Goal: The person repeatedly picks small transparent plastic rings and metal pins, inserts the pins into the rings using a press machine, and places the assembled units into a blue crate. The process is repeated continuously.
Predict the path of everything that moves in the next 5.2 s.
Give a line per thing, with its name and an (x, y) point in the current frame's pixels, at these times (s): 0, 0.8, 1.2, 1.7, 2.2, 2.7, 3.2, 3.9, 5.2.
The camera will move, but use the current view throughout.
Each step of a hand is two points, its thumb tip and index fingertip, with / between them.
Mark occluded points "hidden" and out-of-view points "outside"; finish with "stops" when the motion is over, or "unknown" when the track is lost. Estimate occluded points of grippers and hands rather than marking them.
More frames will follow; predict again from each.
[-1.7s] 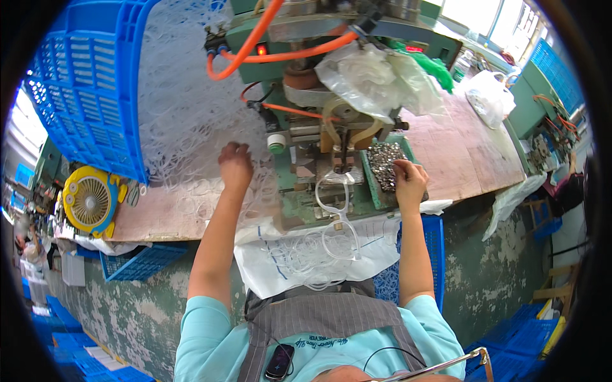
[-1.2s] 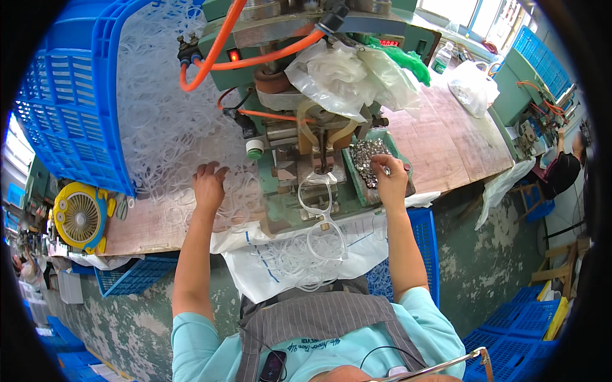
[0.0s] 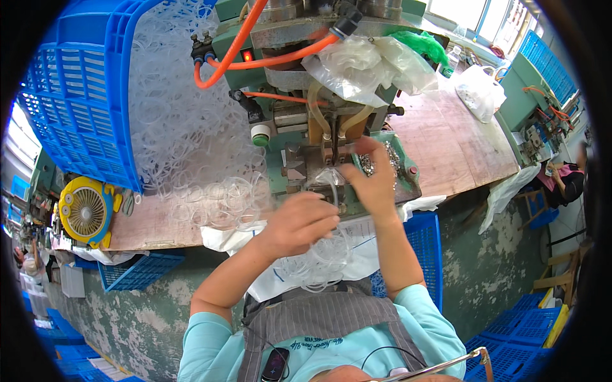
clear plastic eyeglass frame: hidden hidden hidden (222, 181) (320, 205) (261, 136) (332, 212) (333, 217) (339, 218)
left hand: (330, 228)/(333, 215) (302, 207)/(298, 190) (230, 176)/(222, 183) (225, 180)/(222, 179) (331, 219)/(333, 208) (271, 151)/(270, 143) (339, 229)/(343, 216) (312, 214)/(308, 199) (338, 227)/(337, 204)
right hand: (347, 167)/(361, 144) (377, 173)/(383, 163) (384, 167)/(385, 163) (386, 164)/(385, 159) (351, 173)/(349, 168) (337, 172)/(346, 147) (365, 160)/(374, 145) (393, 162)/(396, 160) (346, 175)/(349, 163)

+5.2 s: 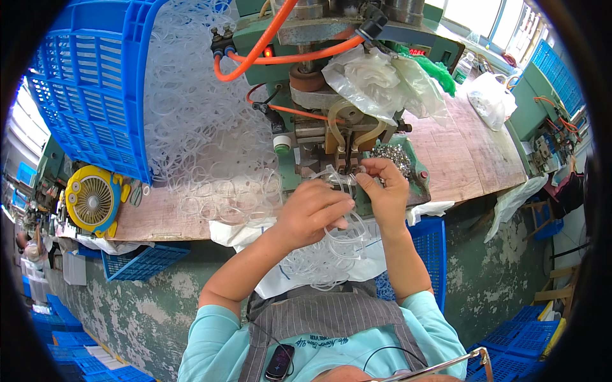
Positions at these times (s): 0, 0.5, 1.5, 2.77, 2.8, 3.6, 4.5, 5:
clear plastic eyeglass frame: (336, 202) (336, 217) (345, 215) (346, 220) (346, 220) hidden hidden hidden
clear plastic eyeglass frame: hidden hidden hidden (332, 204) (332, 204) (283, 163) (345, 214) (343, 215)
left hand: (348, 226)/(349, 204) (348, 243)/(351, 222) (289, 203)/(280, 188) (344, 225)/(349, 208) (344, 226)/(348, 209) (284, 153)/(286, 145) (349, 231)/(354, 218) (276, 190)/(269, 177)
right hand: (358, 176)/(362, 164) (343, 169)/(358, 147) (402, 166)/(405, 166) (350, 182)/(360, 162) (350, 181)/(361, 160) (343, 167)/(363, 140) (398, 170)/(404, 161) (403, 166)/(406, 166)

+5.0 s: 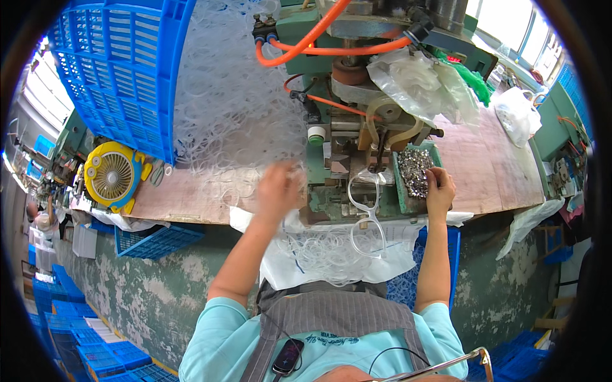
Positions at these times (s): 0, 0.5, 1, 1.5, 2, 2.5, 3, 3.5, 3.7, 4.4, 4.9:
clear plastic eyeglass frame: hidden hidden (327, 187) (359, 203) (366, 212) (366, 215) (363, 215) (363, 215) (363, 215) hidden hidden
clear plastic eyeglass frame: hidden hidden hidden hidden hidden hidden hidden hidden hidden (295, 160) (339, 119)
left hand: (302, 182)/(296, 169) (263, 201)/(261, 190) (336, 197)/(335, 183) (365, 232)/(371, 215) (372, 235)/(376, 216) (364, 230)/(368, 211) (278, 171)/(270, 171) (276, 166)/(272, 172) (282, 167)/(274, 173) (292, 168)/(292, 163) (326, 131)/(331, 124)
right hand: (428, 172)/(431, 172) (432, 172)/(433, 169) (405, 166)/(406, 159) (376, 171)/(388, 155) (423, 162)/(434, 154) (424, 174)/(427, 174) (424, 170)/(424, 165) (410, 165)/(409, 160) (402, 169)/(403, 163) (371, 166)/(389, 143) (381, 165)/(401, 143)

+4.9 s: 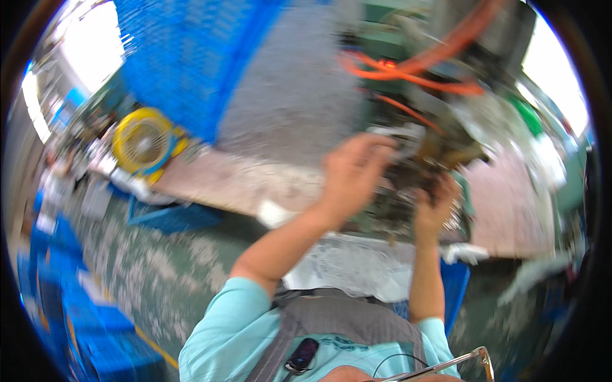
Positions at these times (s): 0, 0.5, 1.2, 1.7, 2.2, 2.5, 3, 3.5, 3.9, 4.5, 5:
clear plastic eyeglass frame: (397, 138) (368, 210) hidden hidden hidden hidden hidden hidden hidden hidden hidden
white tape strip: hidden hidden hidden (310, 205) (346, 238) (383, 238) (376, 244) (369, 244) (370, 246) (371, 243) (365, 241)
left hand: (384, 147)/(388, 141) (357, 210)/(363, 206) (300, 187)/(305, 175) (276, 198)/(279, 191) (335, 236)/(342, 227) (367, 239)/(375, 232) (366, 245)/(368, 241) (358, 244)/(362, 239) (359, 249)/(364, 244) (361, 245)/(363, 240) (357, 251)/(359, 245)
right hand: (418, 189)/(440, 171) (440, 193)/(452, 180) (377, 235)/(377, 231) (320, 213)/(322, 191) (351, 238)/(359, 213) (387, 238)/(382, 208) (375, 244)/(370, 218) stops

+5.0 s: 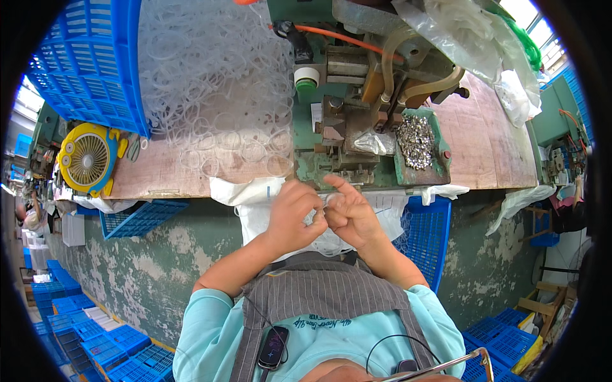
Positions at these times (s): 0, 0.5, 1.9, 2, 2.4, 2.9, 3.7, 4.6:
white tape strip: (327, 202) (327, 186) (313, 200) (314, 198) (310, 202) (314, 196) (311, 196) (309, 196)
left hand: (320, 214)/(319, 209) (307, 208)/(307, 204) (318, 209)/(307, 180) (318, 211)/(310, 184) (306, 213)/(313, 209) (310, 208)/(317, 205) (308, 203)/(316, 204) (304, 201)/(293, 176)
right hand: (338, 204)/(326, 177) (332, 201)/(340, 175) (325, 219)/(324, 180) (318, 221)/(325, 182) (315, 217)/(322, 186) (318, 221)/(329, 181) (317, 219)/(314, 191) (313, 226)/(313, 193)

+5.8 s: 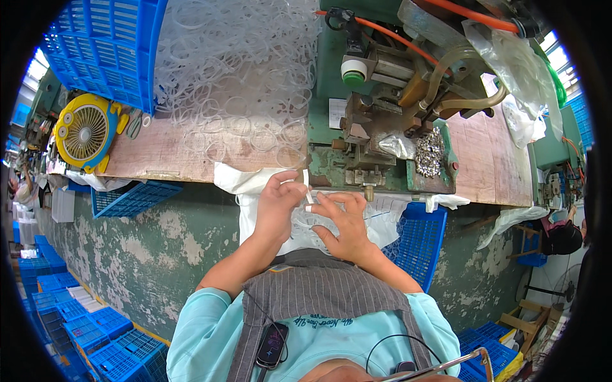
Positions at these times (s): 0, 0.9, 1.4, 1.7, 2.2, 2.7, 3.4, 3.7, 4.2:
white tape strip: (307, 189) (316, 195) (317, 196) (325, 187) (315, 194) (312, 200) (314, 197) (314, 199) (309, 208)
left hand: (303, 189)/(296, 175) (304, 207)/(302, 191) (311, 208)/(310, 210) (309, 203)/(308, 202) (309, 206)/(308, 206) (309, 203)/(307, 197) (306, 208)/(305, 203) (309, 205)/(308, 201) (304, 206)/(300, 183)
right hand: (316, 228)/(316, 197) (322, 216)/(326, 187) (323, 216)/(329, 186) (323, 220)/(335, 180) (319, 220)/(330, 179) (315, 232)/(325, 185) (316, 228)/(330, 183) (315, 230)/(326, 185) (313, 232)/(319, 194)

